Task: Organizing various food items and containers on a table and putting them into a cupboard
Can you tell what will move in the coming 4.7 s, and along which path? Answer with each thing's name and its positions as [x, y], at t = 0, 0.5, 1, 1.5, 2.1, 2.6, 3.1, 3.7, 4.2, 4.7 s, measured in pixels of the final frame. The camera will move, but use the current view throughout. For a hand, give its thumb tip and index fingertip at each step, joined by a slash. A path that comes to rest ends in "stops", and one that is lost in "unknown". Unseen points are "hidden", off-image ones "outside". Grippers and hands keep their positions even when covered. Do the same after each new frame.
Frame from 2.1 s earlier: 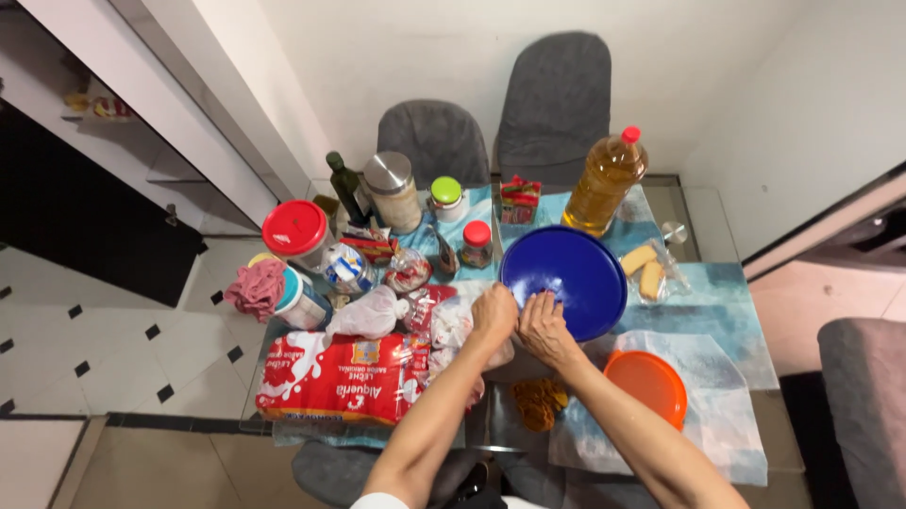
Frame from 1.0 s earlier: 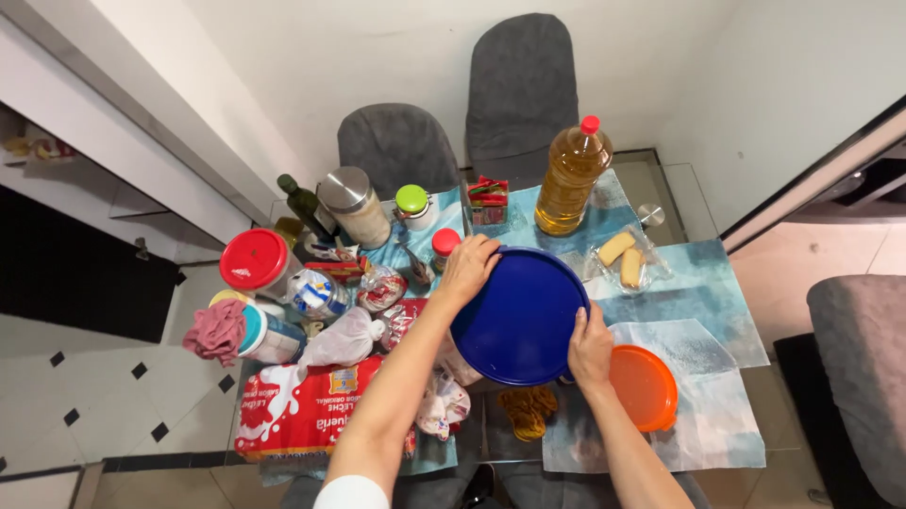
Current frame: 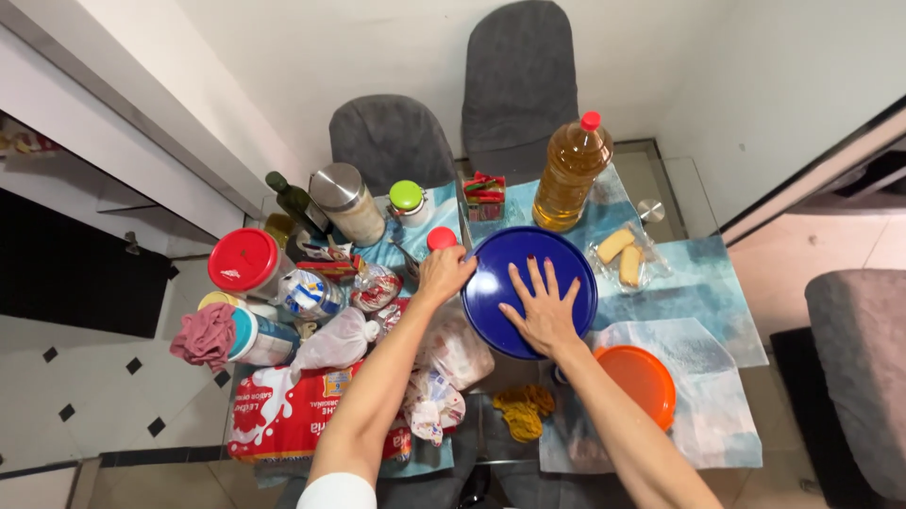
large blue round lid: [529, 293] [522, 285] [611, 243] [769, 298] [704, 328] [683, 336] stops
white plastic bag with faint red print: [457, 352] [457, 352] [457, 352] [457, 352] [457, 352] [457, 352] [457, 352] [422, 346] [430, 334] [421, 354]
left hand: [476, 260]/[462, 270] [471, 251]/[458, 262] [465, 287]/[447, 275] [466, 319]/[460, 310] [464, 344]/[445, 324] [542, 357]/[543, 327] [494, 358]/[489, 332] [436, 429]/[427, 393] [388, 398]/[382, 379] [419, 359]/[424, 347]
right hand: [501, 304]/[509, 266] [495, 304]/[510, 258] [619, 278]/[632, 270] [783, 329]/[826, 330] [723, 344]/[777, 352] [565, 333]/[585, 294] [525, 351]/[536, 318] [442, 384]/[436, 344] [444, 346]/[443, 339] [432, 356]/[434, 348]

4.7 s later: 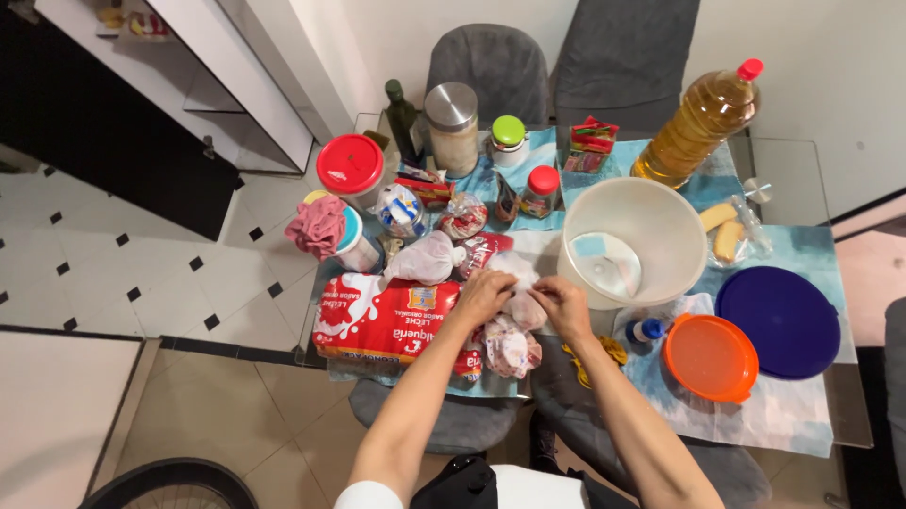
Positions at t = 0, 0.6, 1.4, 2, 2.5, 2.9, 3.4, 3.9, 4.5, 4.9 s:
white plastic bag with faint red print: [518, 287] [515, 296] [629, 247] [590, 261] stops
knotted white plastic bag: [423, 259] [423, 259] [423, 259] [428, 258] [414, 245] [517, 210] [587, 228] [618, 230] stops
red and clear lentil packet: [484, 254] [484, 254] [484, 254] [484, 254] [484, 254] [484, 254] [484, 254] [476, 264] [487, 257] [530, 248]
left hand: [512, 293]/[518, 282] [511, 276]/[520, 272] [594, 310]/[587, 269] [429, 287]/[416, 254] [402, 248]/[402, 227] [483, 243]/[493, 224] [550, 207]/[557, 199] [456, 270]/[445, 267] [471, 261]/[475, 255] [554, 286]/[548, 293]
right hand: [529, 291]/[532, 283] [513, 279]/[515, 273] [634, 223]/[639, 218] [517, 258]/[499, 233] [419, 245]/[405, 219] [543, 234]/[539, 202] [618, 229]/[618, 225] [497, 254]/[489, 239] [499, 262]/[503, 244] [560, 246]/[542, 240]

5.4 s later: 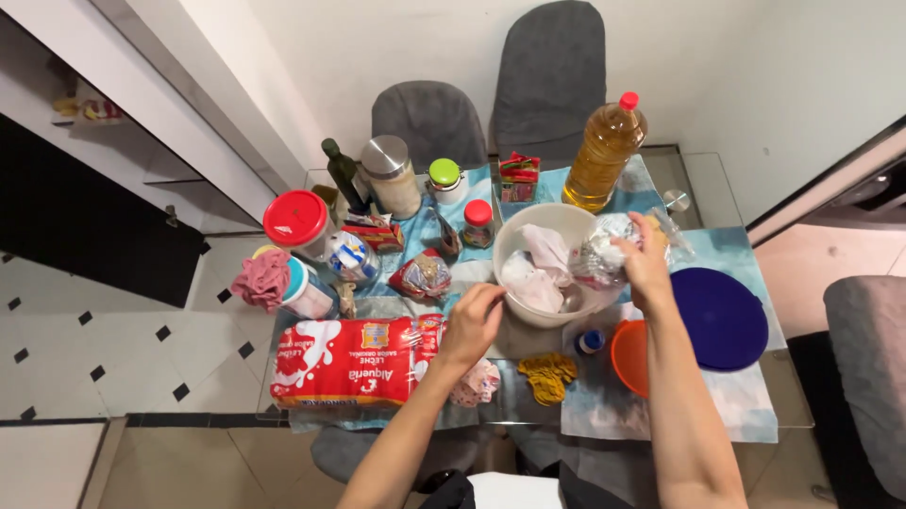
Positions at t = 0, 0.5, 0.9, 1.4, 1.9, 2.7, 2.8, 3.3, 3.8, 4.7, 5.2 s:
red and clear lentil packet: [604, 250] [565, 284] [564, 300] [558, 291] stops
red and clear packet of pale grains: [422, 276] [422, 276] [425, 282] [430, 281] [420, 280] [538, 251] [539, 251] [535, 257] [538, 258] [526, 256] [526, 256]
left hand: [499, 303]/[506, 290] [469, 290]/[469, 278] [412, 303]/[406, 288] [406, 298]/[400, 271] [404, 307]/[395, 286] [518, 262]/[517, 249] [519, 260]/[525, 243] [541, 262]/[529, 256] [542, 266]/[551, 259] [404, 303]/[386, 287] [370, 286]/[324, 274]
right hand: [608, 240]/[625, 212] [556, 298]/[564, 266] [535, 278]/[540, 259] [425, 282]/[456, 277] [428, 288]/[436, 269] [548, 243]/[554, 225] [542, 253]/[549, 229] [549, 283]/[551, 241] [561, 292]/[562, 267] [488, 278]/[487, 246] [379, 263]/[365, 242]

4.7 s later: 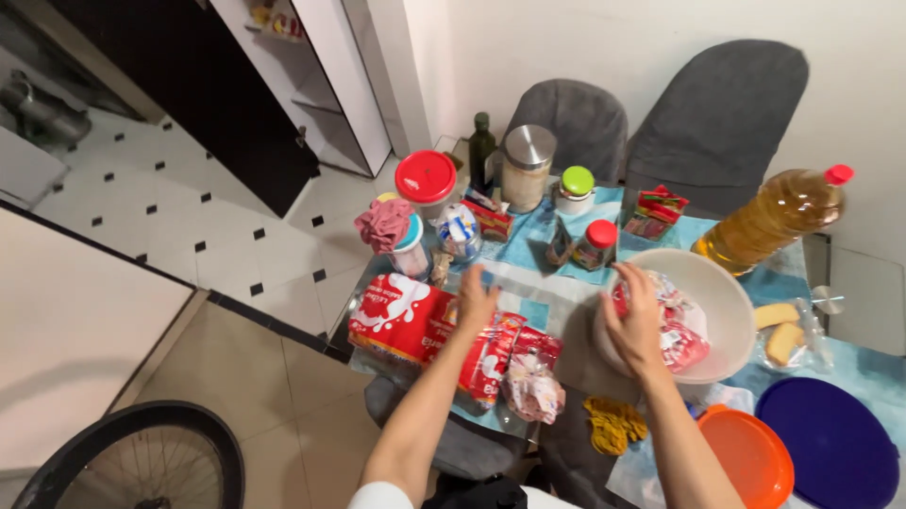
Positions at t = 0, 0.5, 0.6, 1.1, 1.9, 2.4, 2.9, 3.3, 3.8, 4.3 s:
clear jar with blue and white packet: [457, 232] [455, 226] [455, 224] [459, 230] [527, 273] stops
left hand: [496, 287]/[485, 266] [468, 259]/[429, 232] [467, 252]/[427, 226] [470, 251]/[438, 229] [528, 301]/[506, 262] [507, 303]/[505, 263] [402, 221]/[386, 192] [376, 219]/[383, 209] [368, 181]/[365, 170] [400, 188]/[399, 168]
right hand: [603, 295]/[616, 264] [484, 240]/[479, 216] [484, 244]/[479, 216] [475, 253]/[481, 217] [537, 304]/[553, 269] [551, 306]/[568, 275] [551, 327]/[572, 298] [523, 324]/[539, 292] [497, 243]/[514, 209] [405, 171]/[429, 135]

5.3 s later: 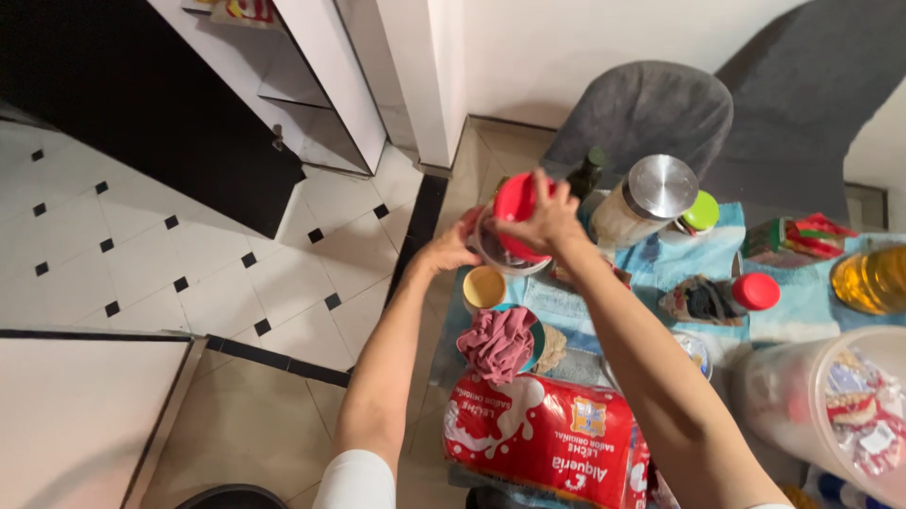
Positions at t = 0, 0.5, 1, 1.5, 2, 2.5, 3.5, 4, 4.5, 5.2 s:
red and clear lentil packet: [878, 447] [878, 447] [878, 447] [878, 447] [878, 447] [878, 447] [878, 447] [878, 447] [878, 447] [836, 446]
red and clear packet of pale grains: [854, 390] [854, 390] [854, 390] [854, 390] [854, 390] [854, 390] [823, 400] [821, 383] [810, 396] [810, 371]
red round lid: [524, 216] [578, 346] stops
red packet of dark beans: hidden [522, 238] [522, 229] [565, 190] [710, 324] outside outside outside [901, 386] [896, 384]
left hand: [495, 265]/[494, 200] [515, 222]/[520, 225] [511, 220]/[523, 191] [512, 242]/[494, 189] [694, 282]/[722, 274] [878, 474]/[882, 472] [871, 426]/[896, 380] [834, 409]/[864, 391] [886, 368]/[892, 364] [829, 386]/[838, 376]
right hand: [488, 229]/[535, 170] [559, 387]/[570, 307] [539, 214]/[536, 206] [606, 165]/[603, 157] [786, 323]/[868, 261] [860, 506]/[855, 487] outside outside outside [843, 456]/[826, 422]

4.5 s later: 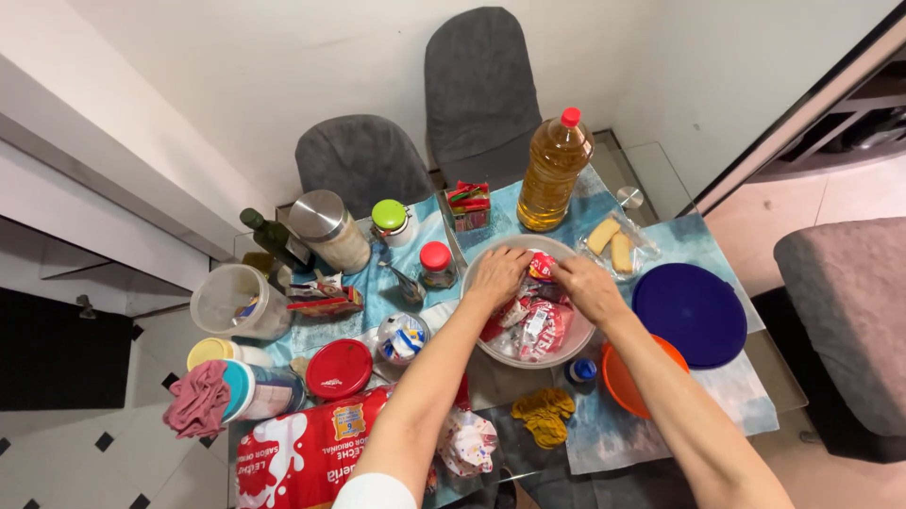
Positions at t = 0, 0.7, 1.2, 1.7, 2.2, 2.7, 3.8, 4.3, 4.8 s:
red and clear lentil packet: [542, 329] [527, 340] [536, 328] stops
red and clear packet of pale grains: [503, 311] [498, 293] stops
bundle of red seasoning packets: [323, 296] [323, 296] [323, 296] [323, 296] [323, 296] [315, 298] [344, 317] stops
left hand: [525, 266]/[532, 261] [508, 297]/[511, 287] [525, 314]/[530, 291] [486, 365]/[485, 342] [355, 393]/[351, 379] [335, 317]/[332, 292] [316, 370]/[315, 355] [323, 498]/[300, 447] [333, 496]/[312, 445]
right hand: [556, 277]/[553, 271] [538, 343]/[521, 325] [536, 314]/[537, 271] [519, 291]/[514, 258] [396, 369]/[381, 329] [390, 357]/[384, 330] [394, 373]/[395, 329] [363, 502]/[353, 446] [437, 457]/[428, 414]

